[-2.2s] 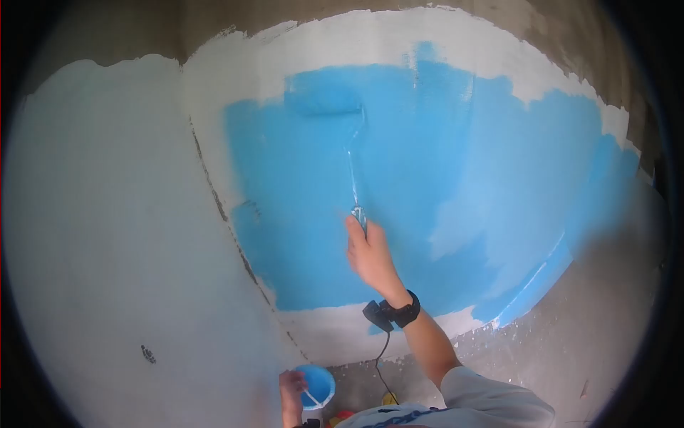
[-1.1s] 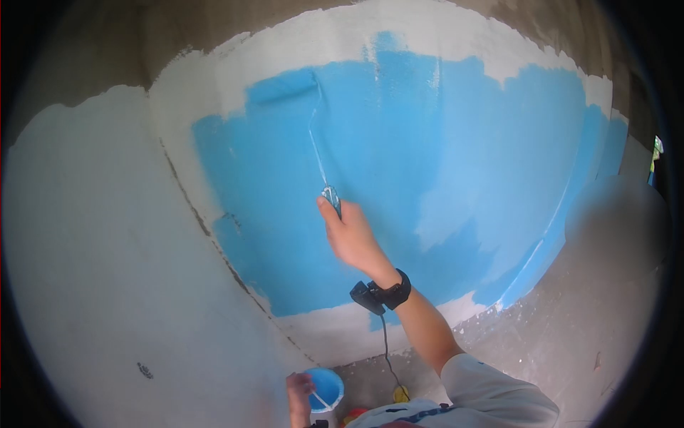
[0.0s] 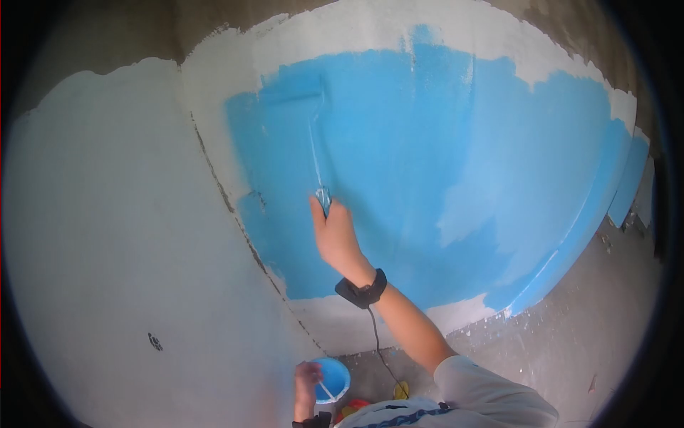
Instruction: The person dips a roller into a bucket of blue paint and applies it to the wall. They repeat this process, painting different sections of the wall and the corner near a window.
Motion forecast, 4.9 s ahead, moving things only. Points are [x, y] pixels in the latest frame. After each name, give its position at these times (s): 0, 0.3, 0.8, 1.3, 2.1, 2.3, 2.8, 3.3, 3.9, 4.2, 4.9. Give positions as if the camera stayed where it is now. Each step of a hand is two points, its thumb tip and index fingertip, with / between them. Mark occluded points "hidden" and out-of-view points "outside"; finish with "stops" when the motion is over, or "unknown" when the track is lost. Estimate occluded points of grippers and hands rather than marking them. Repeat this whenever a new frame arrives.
blue paint roller: [313, 136] [326, 180] [376, 313] [377, 362] [384, 360] [385, 360] [389, 360] [388, 338] [390, 313] [376, 324] [392, 302]
small bucket of blue paint: [328, 381] [330, 376] [334, 358] [360, 353] [378, 354] [377, 354] [368, 353] [354, 357] [340, 361] [334, 367] [337, 369]
left hand: [304, 363]/[319, 367] [305, 361]/[319, 364] [314, 351]/[327, 355] [338, 346]/[352, 351] [357, 348]/[371, 353] [355, 349]/[369, 354] [344, 341]/[360, 348] [330, 344]/[346, 348] [313, 356]/[331, 359] [312, 360]/[329, 362] [312, 363]/[330, 365]
right hand: [315, 199]/[323, 216] [336, 238]/[344, 250] [406, 346]/[417, 351] [408, 374]/[419, 374] [410, 360]/[414, 366] [411, 361]/[418, 367] [427, 376]/[429, 370] [420, 362]/[423, 365] [403, 327]/[401, 336] [384, 332]/[383, 337] [410, 309]/[405, 317]

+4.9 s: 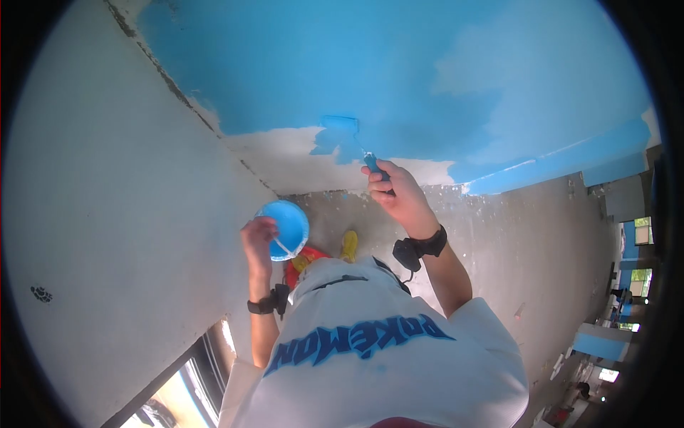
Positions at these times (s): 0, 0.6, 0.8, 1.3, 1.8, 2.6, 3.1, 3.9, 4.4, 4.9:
blue paint roller: [358, 144] [337, 165] [342, 168] [358, 147] [354, 136] [327, 156] [338, 141] [323, 156] [340, 149] [311, 169]
small bucket of blue paint: [281, 230] [274, 232] [273, 236] [278, 232] [275, 228] [270, 243] [275, 231] [262, 241] [269, 233] [277, 235]
left hand: [251, 222]/[273, 225] [249, 224]/[270, 227] [248, 226]/[269, 229] [252, 225]/[272, 229] [250, 218]/[269, 223] [244, 232]/[264, 236] [243, 228]/[263, 231] [234, 235]/[254, 236] stops
right hand: [382, 160]/[374, 169] [339, 173]/[338, 180] [347, 176]/[350, 180] [369, 176]/[375, 180] [372, 174]/[380, 179] [336, 172]/[345, 176] [351, 174]/[359, 180] [336, 174]/[340, 177] [362, 173]/[364, 178] [314, 178]/[319, 179]

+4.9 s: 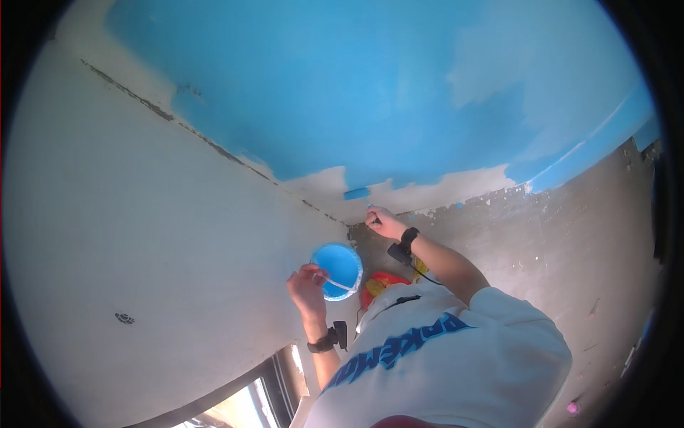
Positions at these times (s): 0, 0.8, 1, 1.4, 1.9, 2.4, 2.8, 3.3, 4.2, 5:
blue paint roller: [367, 203] [402, 188] [399, 199] [399, 194] [393, 195] [393, 195] [398, 192] [365, 198] [357, 208] [342, 209]
small bucket of blue paint: [335, 272] [349, 265] [348, 265] [343, 269] [341, 267] [339, 271] [338, 272] [329, 271] [319, 273] [327, 272]
left hand: [294, 273]/[316, 271] [307, 264]/[329, 264] [304, 266]/[327, 265] [304, 267]/[326, 267] [305, 268]/[326, 266] [306, 273]/[325, 268] [305, 269]/[325, 266] [305, 269]/[325, 267] [299, 274]/[318, 270] [308, 273]/[326, 270]
right hand: [371, 211]/[375, 212] [407, 210]/[411, 214] [398, 211]/[400, 216] [404, 206]/[410, 207] [396, 214]/[401, 216] [397, 208]/[402, 210] [407, 222]/[414, 225] [383, 229]/[387, 236] [361, 219]/[366, 221] [359, 236]/[367, 243]

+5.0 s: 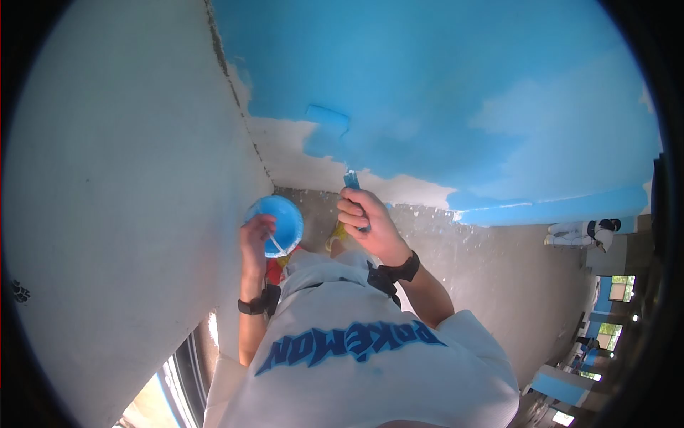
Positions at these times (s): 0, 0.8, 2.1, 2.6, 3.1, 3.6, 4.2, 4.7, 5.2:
blue paint roller: [344, 153] [311, 165] [306, 175] [306, 168] [284, 170] [292, 160] [309, 168] [308, 168] [323, 167]
right hand: [353, 192]/[360, 204] [316, 183]/[322, 187] [316, 191]/[320, 195] [321, 200]/[324, 207] [300, 185]/[302, 190] [316, 167]/[319, 173] [338, 173]/[339, 180] [325, 176]/[328, 181] [347, 170]/[349, 175]

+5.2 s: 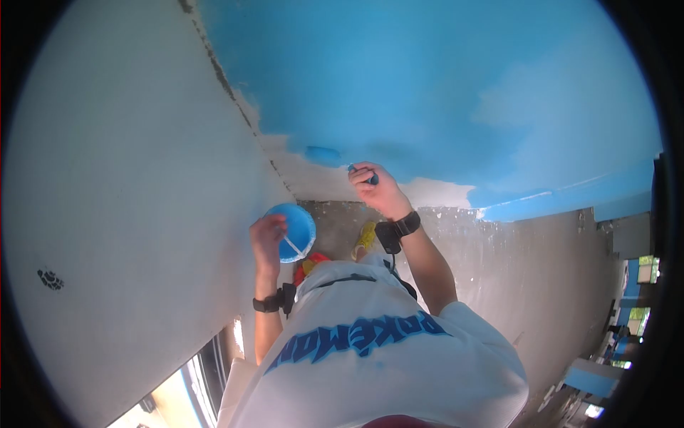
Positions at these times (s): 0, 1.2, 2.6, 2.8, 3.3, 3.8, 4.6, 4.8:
blue paint roller: [339, 162] [352, 172] [386, 172] [412, 167] [423, 166] [396, 183] [423, 176] [407, 183]
small bucket of blue paint: [289, 232] [293, 236] [298, 235] [302, 231] [314, 220] [307, 226] [303, 239] [301, 241]
left hand: [260, 220]/[282, 220] [264, 221]/[286, 222] [265, 220]/[287, 222] [271, 215]/[292, 219] [279, 207]/[300, 212] [273, 212]/[295, 217] [271, 230]/[292, 234] [265, 234]/[288, 236]
right hand: [362, 164]/[366, 169] [374, 176]/[377, 181] [404, 189]/[403, 195] [433, 200]/[427, 207] [425, 203]/[426, 210] [393, 188]/[396, 190] [434, 201]/[433, 207] [412, 200]/[415, 205]

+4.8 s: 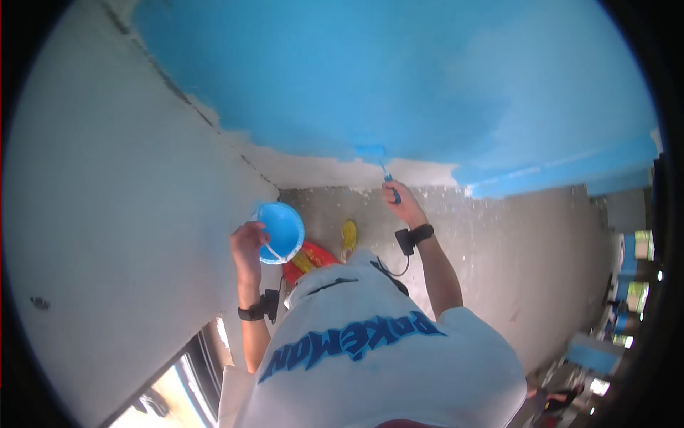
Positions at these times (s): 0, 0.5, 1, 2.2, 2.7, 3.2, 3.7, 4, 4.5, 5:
blue paint roller: [383, 166] [378, 165] [445, 158] [525, 98] [495, 112] [494, 117] [527, 108] [479, 119] [520, 105] [457, 115]
small bucket of blue paint: [276, 232] [277, 225] [291, 223] [298, 220] [299, 222] [291, 225] [290, 225] [286, 226] [277, 234] [270, 234]
left hand: [241, 228]/[263, 228] [235, 222]/[261, 220] [253, 208]/[274, 215] [257, 202]/[277, 209] [256, 201]/[278, 210] [252, 206]/[273, 214] [249, 206]/[271, 214] [245, 212]/[267, 217] [240, 221]/[261, 224] [249, 222]/[264, 223]
right hand: [389, 182]/[393, 187] [379, 175]/[382, 178] [445, 199]/[432, 209] [484, 127]/[481, 143] [451, 138]/[451, 156] [453, 149]/[452, 162] [484, 137]/[483, 152] [439, 155]/[438, 168] [478, 131]/[479, 144] [430, 155]/[435, 168]

